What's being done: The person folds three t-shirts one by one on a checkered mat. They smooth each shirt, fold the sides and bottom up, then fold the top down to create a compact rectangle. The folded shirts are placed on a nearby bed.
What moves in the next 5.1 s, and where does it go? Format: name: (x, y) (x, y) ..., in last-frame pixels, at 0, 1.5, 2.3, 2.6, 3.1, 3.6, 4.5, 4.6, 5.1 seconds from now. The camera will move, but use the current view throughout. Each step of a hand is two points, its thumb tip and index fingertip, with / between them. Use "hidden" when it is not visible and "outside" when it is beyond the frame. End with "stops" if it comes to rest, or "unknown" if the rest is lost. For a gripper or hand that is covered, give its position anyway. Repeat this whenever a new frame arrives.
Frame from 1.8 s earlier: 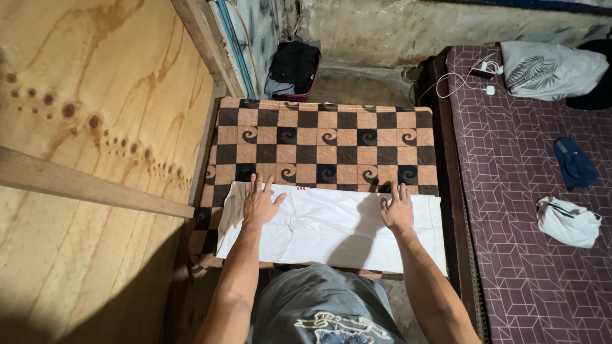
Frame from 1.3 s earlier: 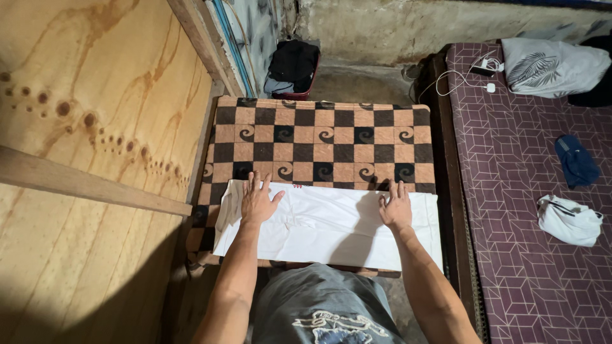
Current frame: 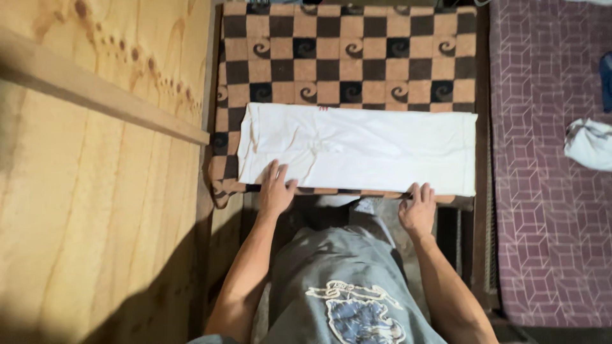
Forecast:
white t-shirt with blue logo: (358, 150) (362, 66) (356, 67) (367, 99) (351, 103) (355, 120) (359, 129) (359, 130) (407, 35)
left hand: (296, 180)/(285, 164) (271, 65)/(248, 61) (246, 109)/(249, 112) (269, 176)/(262, 184) (250, 156)/(249, 160) (249, 179)/(251, 183) (261, 179)/(263, 182) (269, 175)/(268, 179) (263, 33)/(277, 26)
right hand: (403, 201)/(417, 183) (466, 73)/(458, 74) (487, 147)/(491, 138) (471, 192)/(470, 186) (424, 169)/(425, 155) (456, 181)/(463, 175) (457, 188)/(457, 199) (452, 186)/(449, 192) (543, 82)/(539, 70)

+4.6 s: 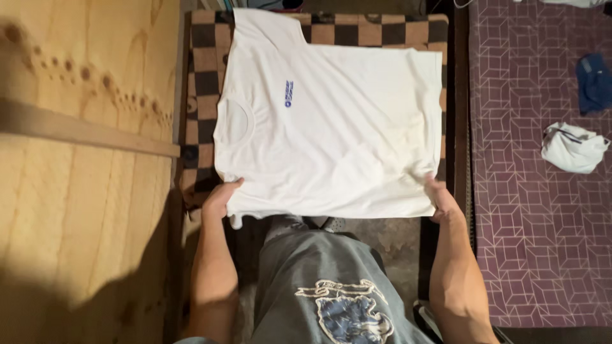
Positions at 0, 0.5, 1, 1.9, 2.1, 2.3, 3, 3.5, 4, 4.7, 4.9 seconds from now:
white t-shirt with blue logo: (328, 129) (357, 34) (322, 123) (329, 110) (338, 109) (336, 115) (320, 133) (319, 118) (314, 113) (332, 89) (332, 91)
left hand: (240, 178)/(241, 181) (210, 34)/(227, 25) (218, 175)/(224, 174) (249, 165)/(237, 162) (310, 119)/(304, 116) (354, 87)/(350, 83) (392, 55)/(389, 47) (406, 28)/(406, 27) (401, 35)/(409, 16) (236, 155)/(221, 158) (233, 164)/(228, 172)
right hand: (425, 182)/(424, 187) (502, 75)/(501, 63) (428, 170)/(422, 166) (430, 188)/(439, 185) (434, 185)/(435, 188) (429, 187)/(426, 187) (405, 205)/(406, 206) (400, 206)/(399, 208) (405, 196)/(412, 198) (420, 175)/(416, 176) (424, 168)/(418, 172)

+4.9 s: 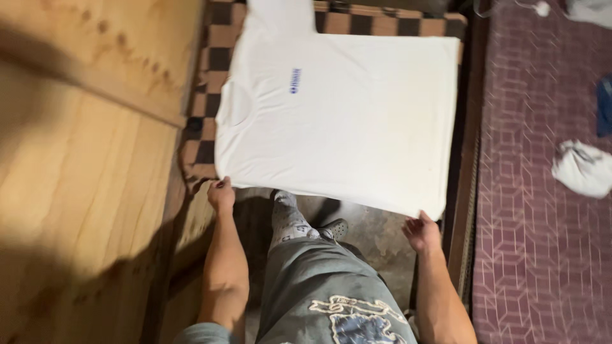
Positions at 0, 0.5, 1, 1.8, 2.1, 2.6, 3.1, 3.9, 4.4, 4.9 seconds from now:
white t-shirt with blue logo: (339, 115) (345, 116) (345, 125) (334, 126) (337, 128) (334, 124) (342, 124) (331, 115) (324, 117) (325, 109)
left hand: (226, 175)/(221, 181) (215, 163)/(208, 164) (217, 133)/(215, 135) (239, 49)/(234, 52) (264, 7)/(264, 17) (259, 6)/outside (235, 100)/(227, 94) (287, 57)/(282, 56) (321, 49)/(316, 47) (323, 47)/(318, 37)
right hand: (423, 210)/(416, 213) (425, 220)/(437, 225) (321, 180)/(327, 168) (333, 61)/(337, 57) (314, 25)/(310, 36) (316, 21)/(334, 10) (352, 192)/(366, 172) (413, 120)/(420, 114) (430, 67)/(439, 57) (424, 64)/(443, 46)

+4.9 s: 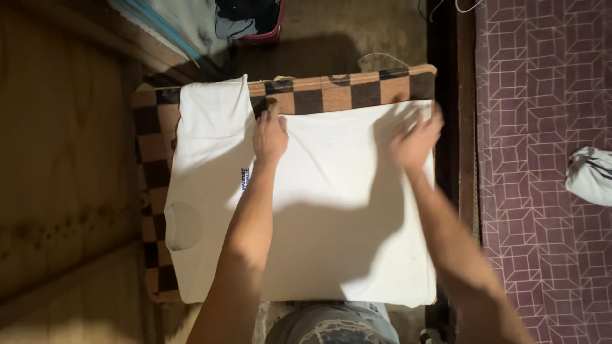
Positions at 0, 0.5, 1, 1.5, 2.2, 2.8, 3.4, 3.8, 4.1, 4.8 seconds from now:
white t-shirt with blue logo: (301, 205) (301, 205) (301, 205) (310, 201) (304, 206) (302, 216) (294, 194) (289, 202) (285, 204) (288, 196)
left hand: (285, 119)/(276, 107) (243, 270)/(224, 256) (227, 281)/(223, 267) (237, 292)/(229, 278) (249, 305)/(242, 289) (182, 252)/(197, 239) (169, 216)/(177, 214) (191, 228)/(163, 228) (265, 232)/(261, 227) (258, 235)/(255, 232)
right hand: (403, 124)/(421, 103) (420, 265)/(439, 257) (423, 277)/(415, 267) (447, 274)/(440, 265) (441, 270)/(437, 274) (467, 253)/(466, 245) (428, 214)/(427, 215) (412, 226)/(429, 217) (414, 245)/(422, 249) (419, 206)/(421, 205)

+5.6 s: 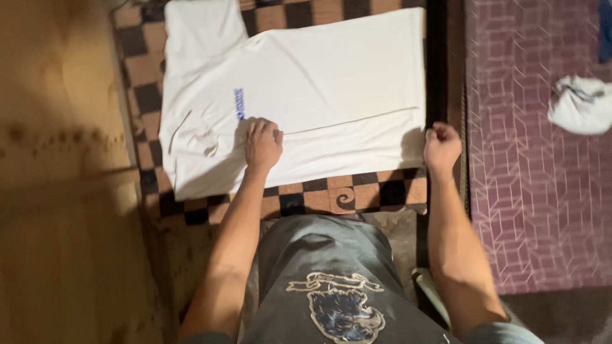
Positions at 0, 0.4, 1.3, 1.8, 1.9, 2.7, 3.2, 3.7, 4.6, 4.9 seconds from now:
white t-shirt with blue logo: (296, 107) (295, 107) (291, 104) (278, 107) (277, 108) (295, 105) (295, 105) (307, 116) (301, 105) (300, 105)
left hand: (282, 134)/(277, 131) (379, 115)/(373, 104) (412, 142)/(410, 138) (409, 120)/(406, 117) (414, 118)/(413, 113) (319, 135)/(319, 131) (279, 151)/(274, 141) (180, 181)/(173, 180) (181, 137)/(172, 130) (182, 124)/(178, 121)
right hand: (432, 133)/(436, 128) (408, 165)/(424, 158) (402, 166)/(423, 146) (400, 171)/(408, 170) (403, 169)/(409, 171) (397, 176)/(396, 169) (385, 173)/(389, 168) (293, 194)/(289, 180) (219, 165)/(233, 145) (215, 116)/(221, 119)

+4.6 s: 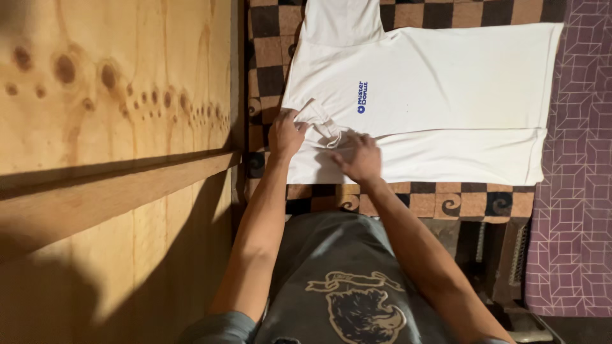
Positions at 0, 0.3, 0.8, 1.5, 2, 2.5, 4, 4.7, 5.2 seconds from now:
white t-shirt with blue logo: (416, 107) (415, 106) (417, 110) (414, 106) (421, 105) (423, 104) (385, 131) (392, 140) (391, 144)
left hand: (304, 122)/(296, 114) (307, 110)/(302, 106) (304, 144)/(303, 139) (294, 170)/(300, 152) (302, 132)/(303, 124) (289, 171)/(277, 167) (262, 194)/(256, 192) (383, 79)/(383, 65) (378, 76)/(378, 64)
right hand: (335, 157)/(351, 138) (349, 107)/(351, 111) (357, 154)/(354, 142) (351, 184)/(355, 170) (376, 150)/(372, 138) (475, 187)/(463, 184) (502, 206)/(497, 208) (506, 94)/(504, 89) (519, 66)/(521, 60)

